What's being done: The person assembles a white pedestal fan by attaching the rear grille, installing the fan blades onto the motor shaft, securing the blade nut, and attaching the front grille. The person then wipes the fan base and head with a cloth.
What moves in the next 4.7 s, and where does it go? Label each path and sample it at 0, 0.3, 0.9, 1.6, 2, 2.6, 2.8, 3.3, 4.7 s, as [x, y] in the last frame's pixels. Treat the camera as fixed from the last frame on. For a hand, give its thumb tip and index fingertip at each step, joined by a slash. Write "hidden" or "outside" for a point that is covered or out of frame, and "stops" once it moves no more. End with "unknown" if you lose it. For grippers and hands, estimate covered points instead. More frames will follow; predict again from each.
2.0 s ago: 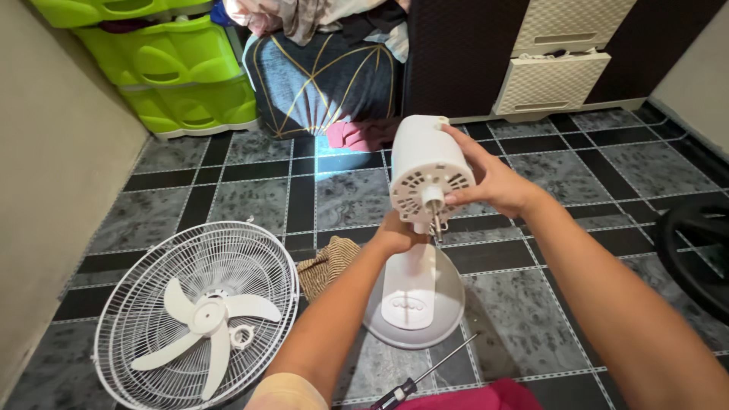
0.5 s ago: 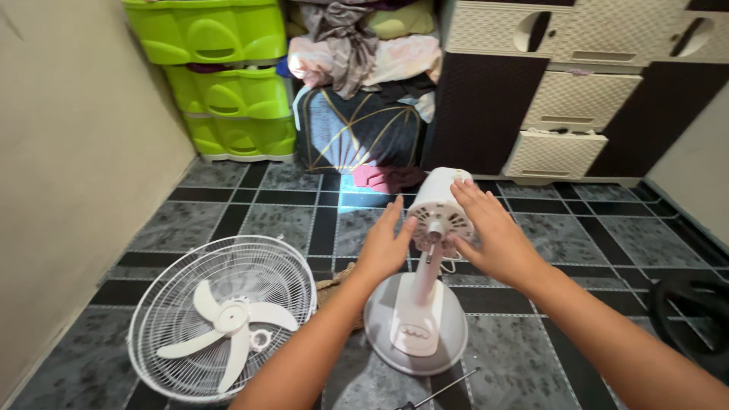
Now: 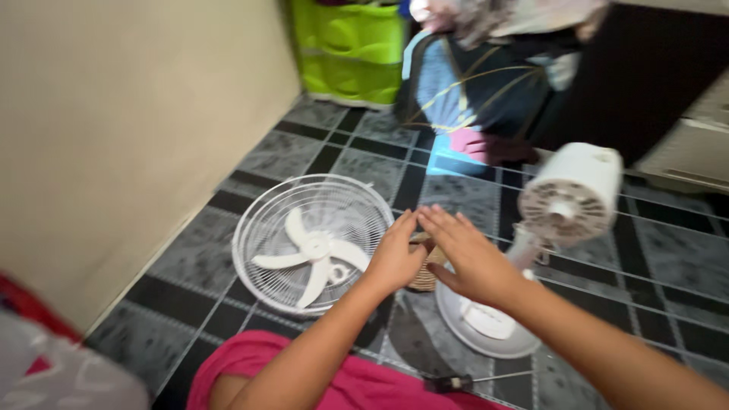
white rear fan grille with open hub: [316, 246] [316, 246] [316, 246] [316, 246] [316, 246] [331, 235] [310, 220] [230, 148] [398, 106]
white front fan grille: [316, 243] [316, 243] [312, 243] [323, 238] [358, 193] [382, 165] [388, 166] [393, 184] [331, 247]
white four-blade fan propeller: [318, 245] [318, 245] [318, 245] [320, 237] [349, 196] [371, 168] [376, 169] [380, 186] [328, 245]
white ring-shaped grille lock nut: [338, 273] [338, 273] [338, 273] [340, 263] [367, 225] [383, 202] [388, 203] [394, 219] [346, 277]
left hand: [426, 245]/[418, 209] [355, 263]/[343, 240] [336, 282]/[309, 245] [305, 260]/[298, 245] [258, 266]/[235, 261] [297, 286]/[300, 284] [283, 268]/[283, 262] [234, 222]/[216, 222] [289, 169]/[280, 149]
right hand: [436, 270]/[422, 217] [365, 285]/[358, 246] [368, 277]/[390, 258] [371, 270]/[373, 262] [401, 237]/[402, 230] [419, 221]/[425, 208] [423, 225]/[429, 212] [429, 238]/[431, 228] [382, 289]/[381, 282]

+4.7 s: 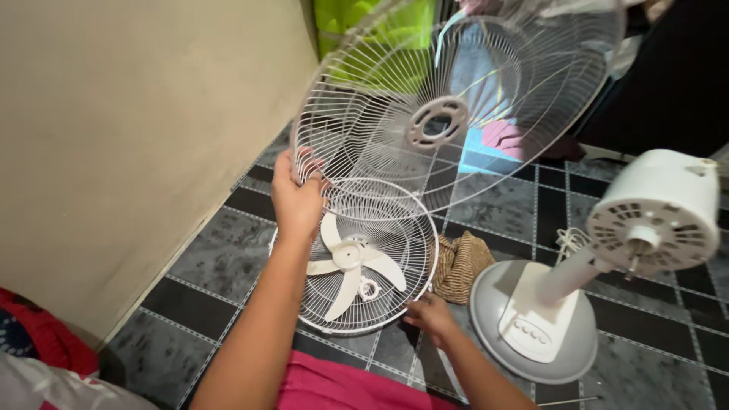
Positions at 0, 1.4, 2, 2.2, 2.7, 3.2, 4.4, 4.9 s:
white rear fan grille with open hub: [447, 108] [528, 175] [640, 250] [638, 257] [648, 242] [666, 224] [650, 216] [644, 220]
left hand: [318, 176]/[308, 153] outside [562, 123]/[529, 71] [505, 179]/[490, 150] [504, 158]/[509, 144] [524, 140]/[529, 128] [476, 280]/[471, 266] [412, 320]/[414, 309]
right hand: [409, 303]/[408, 294] outside outside outside outside outside outside unknown

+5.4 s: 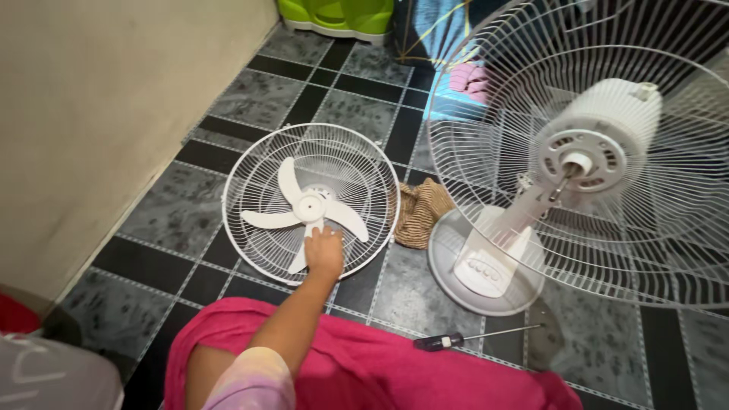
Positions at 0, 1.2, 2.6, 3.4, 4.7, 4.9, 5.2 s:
white rear fan grille with open hub: [587, 154] [617, 153] [621, 155] stops
left hand: [335, 242]/[336, 235] [602, 188]/[577, 161] [610, 187]/[568, 150] [646, 233]/[631, 222] [620, 266]/[594, 265] [624, 239]/[604, 192] [634, 216]/[607, 199]
right hand: [724, 203]/outside outside outside stops

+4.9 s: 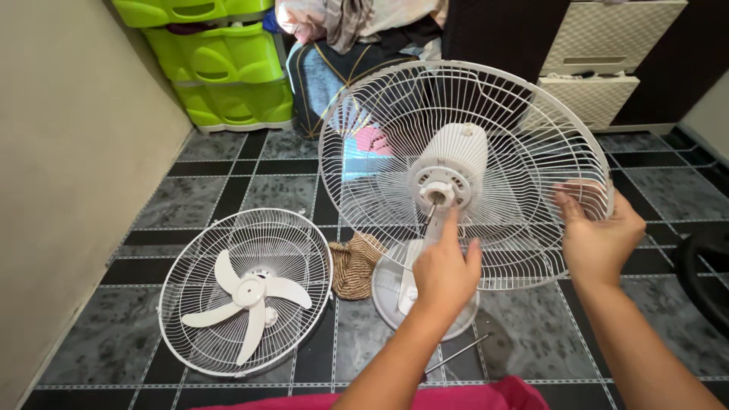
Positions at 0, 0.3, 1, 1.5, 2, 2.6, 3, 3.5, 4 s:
left hand: [476, 242]/[451, 210] [473, 223]/[454, 215] [475, 220]/[457, 218] [470, 233]/[464, 245] [452, 192]/[418, 189] [456, 195]/[443, 180] [449, 189]/[417, 177] [449, 201]/[415, 176] [459, 199]/[424, 180]
right hand: [559, 190]/[568, 184] [556, 190]/[566, 184] [554, 190]/[564, 183] [555, 192]/[564, 184] [554, 192]/[564, 185] [552, 193]/[562, 187] [553, 192]/[561, 187] [550, 195]/[560, 189] [558, 210]/[569, 206]

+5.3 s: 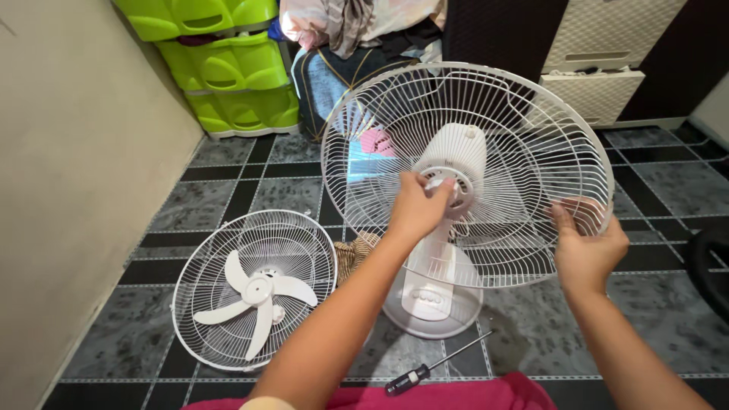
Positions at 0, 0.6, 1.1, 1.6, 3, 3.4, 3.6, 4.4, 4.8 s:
left hand: [457, 187]/[427, 179] [448, 181]/[428, 183] [455, 195]/[443, 174] [450, 187]/[419, 184] [459, 195]/[435, 167] [467, 197]/[472, 181] [461, 195]/[447, 175] [461, 186]/[433, 177] [461, 196]/[419, 178]

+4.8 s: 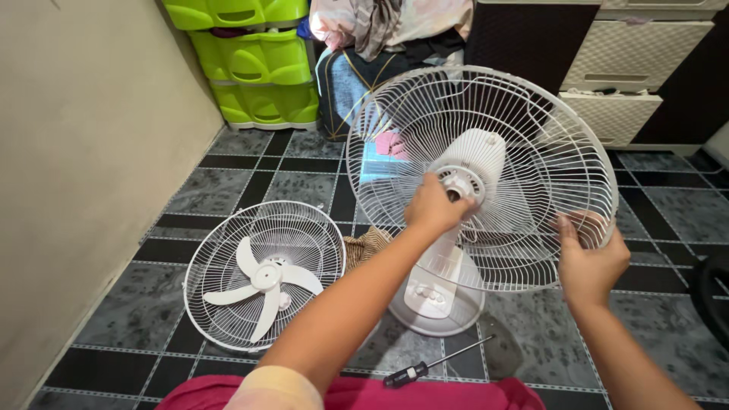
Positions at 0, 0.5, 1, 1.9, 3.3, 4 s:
white four-blade fan propeller: [267, 277] [267, 277] [267, 277] [245, 279] [280, 251] [338, 248]
left hand: [475, 202]/[435, 182] [463, 216]/[441, 201] [442, 224]/[425, 197] [293, 286]/[288, 275] [294, 303]/[277, 276] [344, 277]/[316, 251]
right hand: [563, 219]/[573, 215] [573, 218]/[587, 217] [542, 225]/[574, 207] [313, 292]/[308, 283] [294, 258]/[304, 239] [381, 271]/[374, 255]

